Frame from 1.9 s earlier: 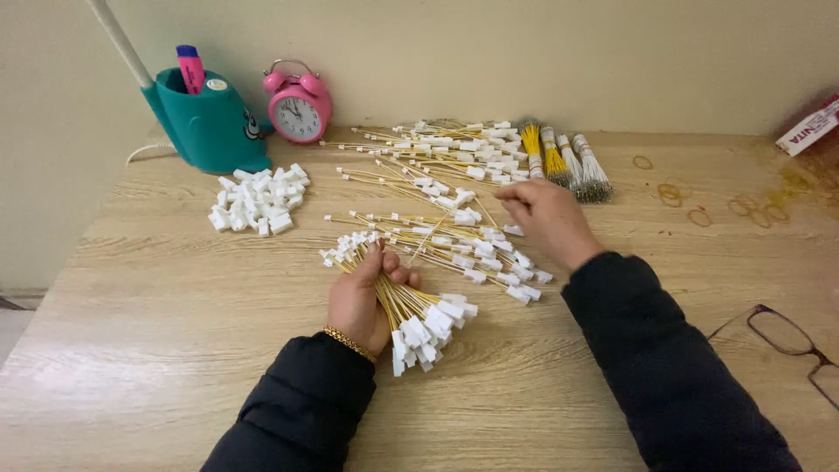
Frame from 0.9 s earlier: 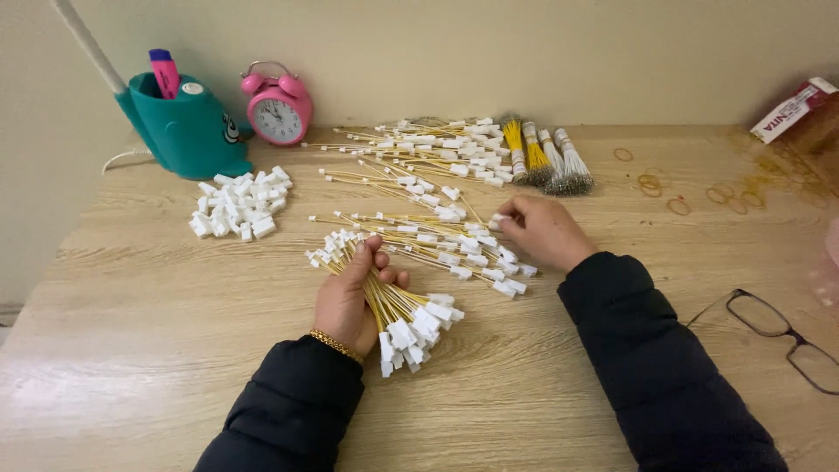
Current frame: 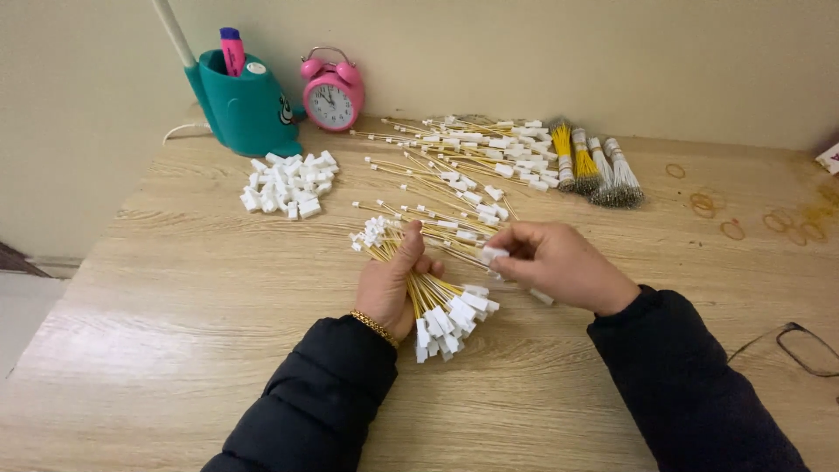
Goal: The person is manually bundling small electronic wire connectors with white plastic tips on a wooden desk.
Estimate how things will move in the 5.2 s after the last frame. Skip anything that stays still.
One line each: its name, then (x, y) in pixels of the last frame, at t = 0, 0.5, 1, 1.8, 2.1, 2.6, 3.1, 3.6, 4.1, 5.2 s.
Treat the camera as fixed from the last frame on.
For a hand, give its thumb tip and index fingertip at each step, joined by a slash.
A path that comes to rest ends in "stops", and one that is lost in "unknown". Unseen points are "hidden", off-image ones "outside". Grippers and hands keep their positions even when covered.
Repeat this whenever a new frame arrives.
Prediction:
few yellow wires with white connectors: hidden (528, 228) (526, 229) (482, 181) (439, 162) (420, 178) (419, 161) (433, 172) (430, 257) hidden
left hand: (422, 235)/(426, 230) (391, 226)/(414, 239) (392, 226)/(413, 233) (397, 224)/(415, 233) (399, 224)/(417, 233) (399, 223)/(416, 231) (400, 223)/(417, 230) (397, 223)/(415, 230) (405, 224)/(418, 226) (390, 225)/(414, 230)
right hand: (494, 265)/(485, 256) (556, 225)/(553, 219) (553, 263)/(565, 258) (505, 203)/(510, 195) (469, 178)/(466, 167) (452, 186)/(451, 172) (449, 166)/(451, 187) (460, 177)/(464, 179) (472, 276)/(469, 277) (495, 200)/(500, 195)

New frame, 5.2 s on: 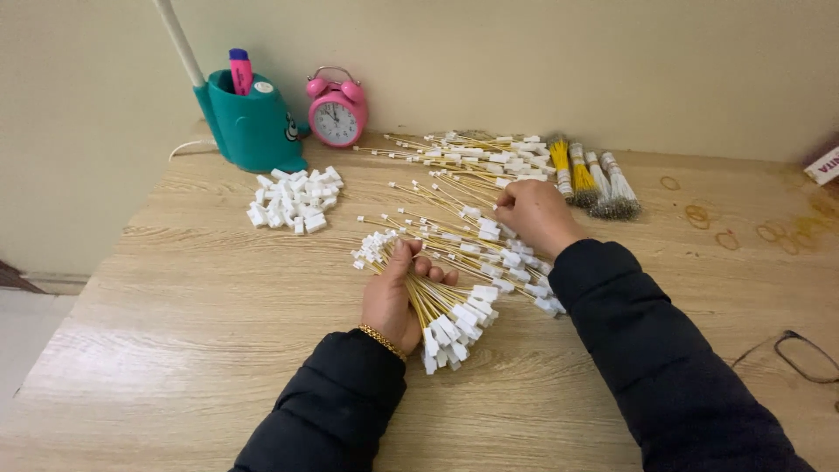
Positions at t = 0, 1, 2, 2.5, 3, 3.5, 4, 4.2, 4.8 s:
few yellow wires with white connectors: (469, 194) (448, 199) (474, 211) (467, 202) (456, 272) hidden hidden hidden hidden
few yellow wires with white connectors: hidden hidden hidden (457, 212) (457, 212) (455, 209) (467, 206) (473, 206) (459, 252)
right hand: (497, 214)/(503, 209) (474, 212)/(474, 207) (507, 234)/(513, 226) (512, 233)/(514, 221) (502, 296)/(492, 283) (479, 231)/(490, 216) (493, 228)/(497, 221) (500, 224)/(505, 220) (498, 270)/(495, 278)

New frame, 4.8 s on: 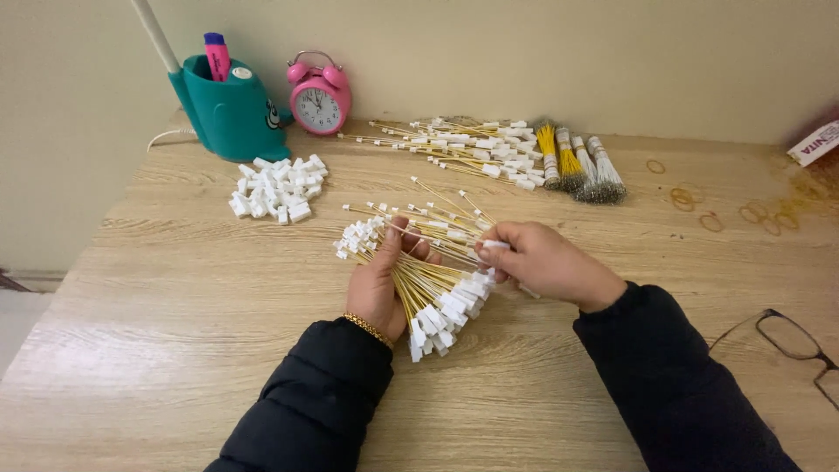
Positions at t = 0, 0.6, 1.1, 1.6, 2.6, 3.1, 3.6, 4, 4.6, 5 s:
yellow wire with white connectors: hidden hidden hidden (455, 219) (446, 250) hidden hidden hidden hidden hidden
yellow wire with white connectors: hidden (454, 203) (454, 203) (454, 203) (454, 203) (454, 203) (443, 210) (507, 197) (491, 200) (449, 258)
left hand: (392, 231)/(407, 220) (389, 229)/(404, 226) (394, 231)/(412, 229) (393, 232)/(413, 228) (406, 230)/(416, 228) (387, 230)/(407, 237) (390, 227)/(410, 234) (391, 228)/(410, 234) (409, 233)/(420, 229) (414, 233)/(427, 230)
right hand: (483, 255)/(480, 263) (519, 231)/(509, 225) (526, 235)/(523, 233) (500, 242)/(500, 233) (488, 271)/(485, 258) (520, 228)/(516, 221) (474, 230)/(482, 227) (527, 226)/(533, 224) (521, 239)/(528, 233) (484, 285)/(484, 280)

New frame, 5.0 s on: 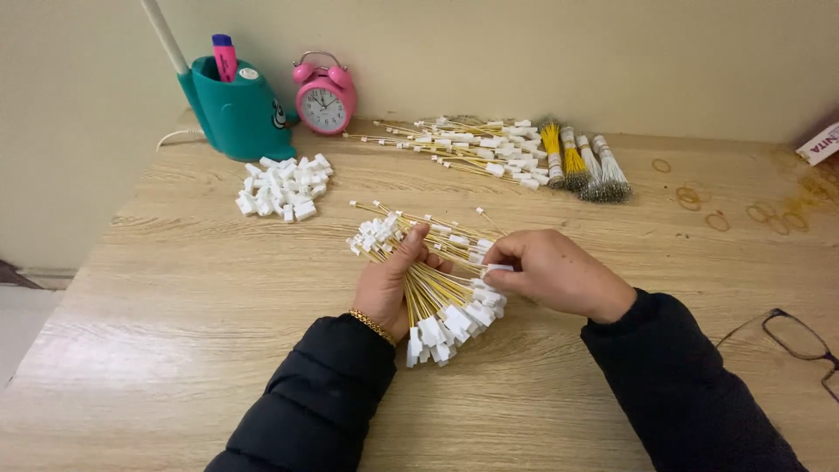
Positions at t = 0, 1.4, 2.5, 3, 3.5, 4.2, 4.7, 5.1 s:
yellow wire with white connectors: hidden hidden (469, 232) (468, 216) (447, 233) (448, 242) (456, 259) hidden
left hand: (418, 230)/(431, 228) (404, 229)/(420, 233) (407, 233)/(427, 238) (409, 235)/(425, 239) (411, 233)/(429, 237) (401, 226)/(423, 222) (413, 233)/(428, 229) (405, 231)/(422, 234)
right hand: (487, 282)/(487, 277) (516, 253)/(522, 247) (522, 226)/(519, 223) (512, 240)/(511, 233) (490, 247)/(488, 236) (491, 262)/(484, 250) (503, 284)/(495, 272) (537, 293)/(544, 273)

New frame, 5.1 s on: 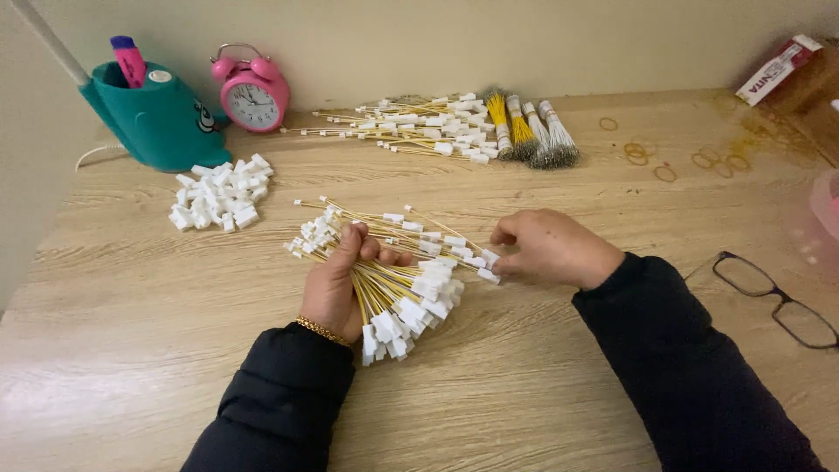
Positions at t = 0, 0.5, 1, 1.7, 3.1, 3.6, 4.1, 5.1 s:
bundle of yellow wires with white connectors: (375, 282) (371, 286) (359, 300) (361, 298) (355, 291) (337, 309) stops
yellow wire with white connectors: hidden hidden (391, 230) (366, 206) (373, 263) hidden hidden hidden
left hand: (346, 226)/(365, 226) (348, 228)/(366, 229) (338, 238)/(356, 239) (340, 237)/(358, 238) (323, 237)/(357, 236) (308, 250)/(327, 252) stops
right hand: (490, 270)/(497, 249) (481, 244)/(478, 230) (439, 241)/(440, 235) (423, 233)/(423, 214) (413, 258)/(413, 255) (383, 208)/(394, 214) (390, 206)/(394, 205) (379, 229)/(387, 222)

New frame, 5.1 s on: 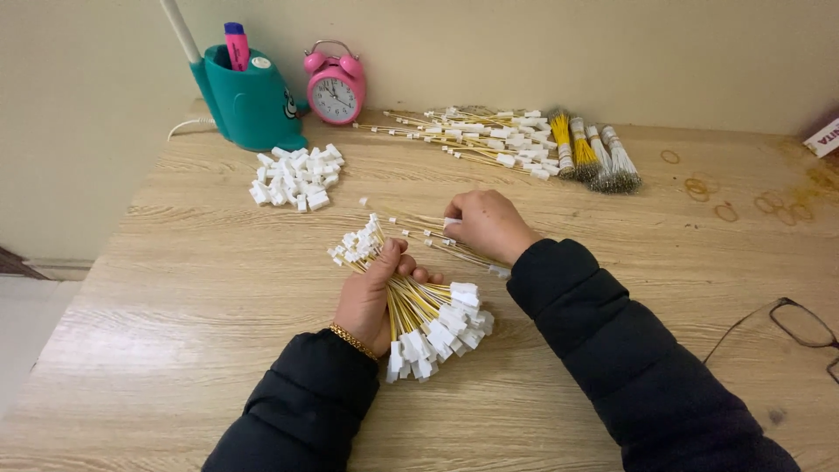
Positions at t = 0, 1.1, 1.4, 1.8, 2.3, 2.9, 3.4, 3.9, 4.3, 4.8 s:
yellow wire with white connectors: hidden (447, 231) (449, 220) (514, 236) (518, 228) (454, 283) hidden hidden hidden hidden
yellow wire with white connectors: hidden hidden hidden (493, 250) (493, 250) (493, 250) (483, 250) (482, 207) (460, 247) (471, 228)
left hand: (393, 238)/(407, 246) (389, 242)/(402, 248) (390, 240)/(406, 246) (393, 242)/(408, 246) (400, 248)/(413, 246) (411, 248)/(426, 250) (397, 246)/(410, 251) (396, 245)/(411, 249) (398, 245)/(412, 250) (395, 239)/(410, 243)
right hand: (444, 229)/(451, 223) (498, 237)/(496, 231) (489, 234)/(495, 233) (555, 271)/(556, 264) (555, 262)/(558, 250) (483, 306)/(476, 295) (535, 266)/(533, 262) (523, 253)/(525, 245) (499, 278)/(500, 269) (503, 262)/(506, 249)

